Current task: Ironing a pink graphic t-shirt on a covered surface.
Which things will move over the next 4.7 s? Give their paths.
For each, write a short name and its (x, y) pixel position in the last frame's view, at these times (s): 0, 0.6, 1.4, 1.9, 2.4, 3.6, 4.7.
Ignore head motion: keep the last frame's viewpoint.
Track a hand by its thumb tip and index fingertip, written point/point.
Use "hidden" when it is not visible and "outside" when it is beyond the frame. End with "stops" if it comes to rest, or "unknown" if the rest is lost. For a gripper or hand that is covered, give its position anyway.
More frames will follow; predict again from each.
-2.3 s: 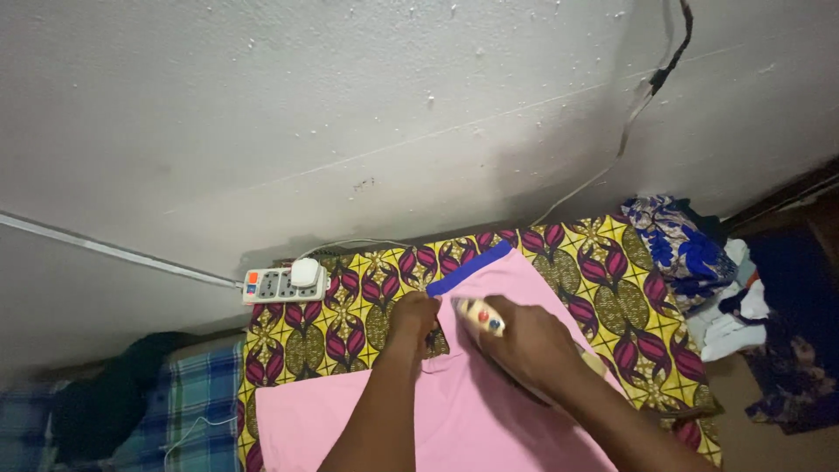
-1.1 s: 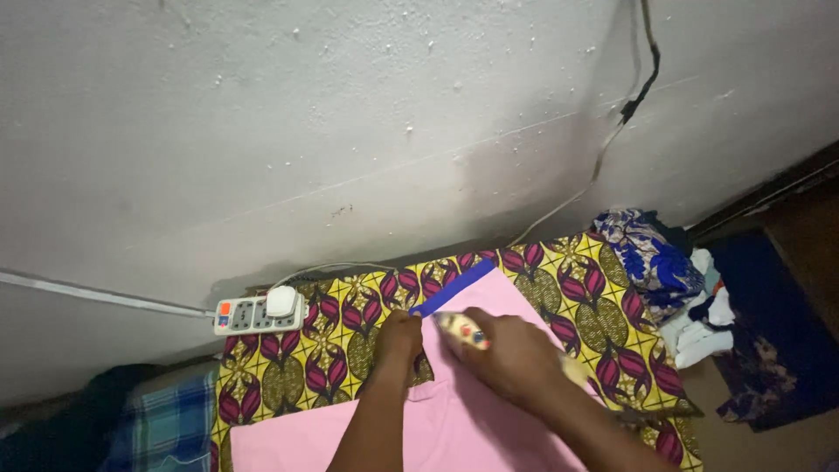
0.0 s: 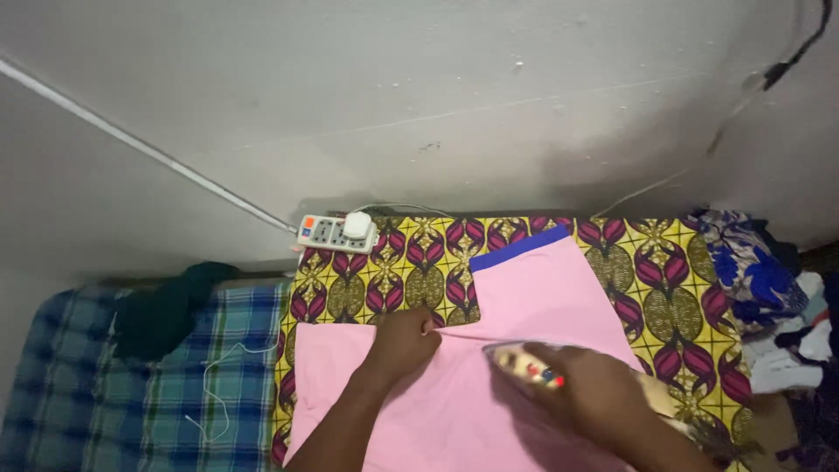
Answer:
cream electric iron: (564, 387) (500, 372) (437, 364) (403, 365) (373, 356) (360, 385) (306, 377)
pink t-shirt with blue trim: (472, 387) (491, 384) (500, 378) (501, 366) (491, 377) (501, 366) (506, 363)
left hand: (431, 329)/(429, 325) (416, 334)/(408, 320) (327, 325)/(310, 319) (318, 325)/(312, 335) (296, 340)/(289, 329) (308, 373)/(309, 372) (311, 419)/(306, 429)
right hand: (533, 392)/(522, 347) (454, 361)/(474, 337) (404, 367)/(413, 335) (375, 356)/(394, 327) (343, 348)/(360, 306) (336, 383)/(340, 341) (274, 376)/(284, 344)

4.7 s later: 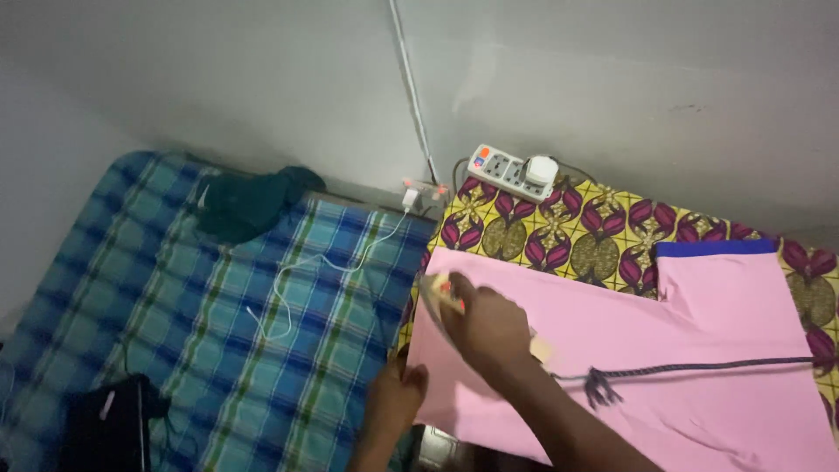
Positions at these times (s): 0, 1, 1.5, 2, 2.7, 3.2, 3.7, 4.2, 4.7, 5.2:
cream electric iron: (475, 321) (649, 358) (675, 394) outside outside outside outside outside stops
pink t-shirt with blue trim: (623, 374) (633, 375) (633, 375) (633, 375) (633, 375) (633, 375) (633, 375) (633, 375) (623, 375) (742, 304)
left hand: (423, 366)/(410, 374) (511, 319)/(487, 275) (508, 315)/(482, 268) (492, 317)/(471, 268) (681, 340)/(676, 278) (578, 356)/(563, 305) (495, 336)/(478, 295) (502, 295)/(511, 264) (493, 289)/(486, 276) (545, 135)/(531, 131)
right hand: (444, 310)/(452, 281) (640, 329)/(657, 303) (647, 384)/(637, 357) outside outside outside outside (752, 307)/(752, 284) (800, 324)/(798, 325) outside

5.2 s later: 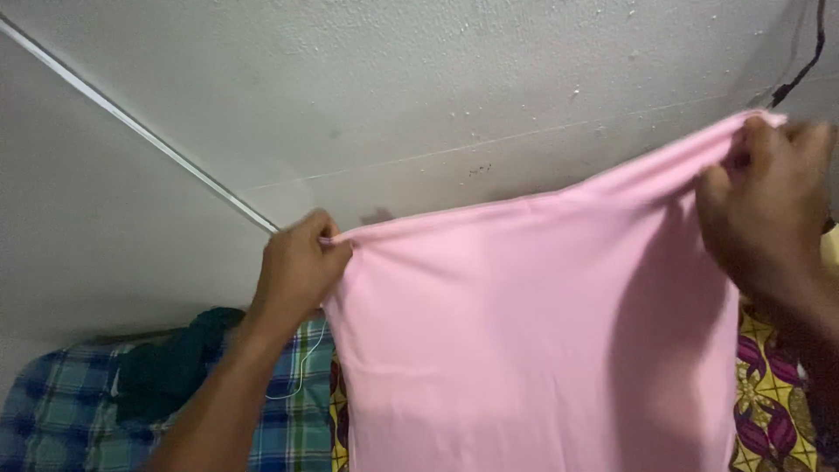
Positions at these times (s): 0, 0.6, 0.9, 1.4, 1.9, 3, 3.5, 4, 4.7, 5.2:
cream electric iron: (831, 246) (831, 246) (831, 246) (831, 246) (831, 246) (831, 246) (831, 246) (831, 246) outside (750, 464)
pink t-shirt with blue trim: (537, 334) (531, 369) (528, 373) (523, 374) (529, 372) (527, 377) (533, 366) (520, 376) (538, 382) (538, 382)
left hand: (346, 246)/(334, 246) (399, 332)/(386, 306) (368, 413)/(346, 406) (386, 397)/(374, 398) (378, 428)/(368, 420) (361, 427)/(340, 421) (361, 403)/(342, 422) (372, 399)/(343, 384) (609, 458)/(596, 380) outside/(554, 399)
right hand: (722, 178)/(742, 168) (640, 305)/(641, 276) (721, 418)/(735, 406) (698, 431)/(730, 436) (714, 463)/(717, 471) (707, 443)/(709, 428) (726, 374)/(743, 372) (781, 338)/(817, 313) outside (725, 444)/(724, 405)

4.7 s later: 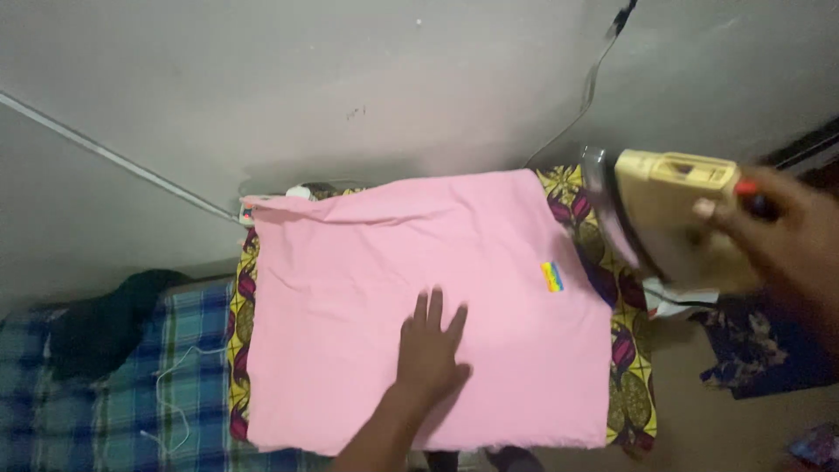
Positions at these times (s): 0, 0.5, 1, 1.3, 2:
cream electric iron: (671, 216) (567, 358) (478, 348) (442, 295) (387, 300)
left hand: (469, 367)/(462, 300) (455, 395)/(424, 319) (383, 375)/(338, 322) (372, 379)/(324, 321) (326, 372)/(292, 326)
right hand: (693, 213)/(702, 189) (555, 345)/(564, 313) (465, 348)/(463, 315) (422, 271)/(437, 251) (365, 275)/(377, 254)

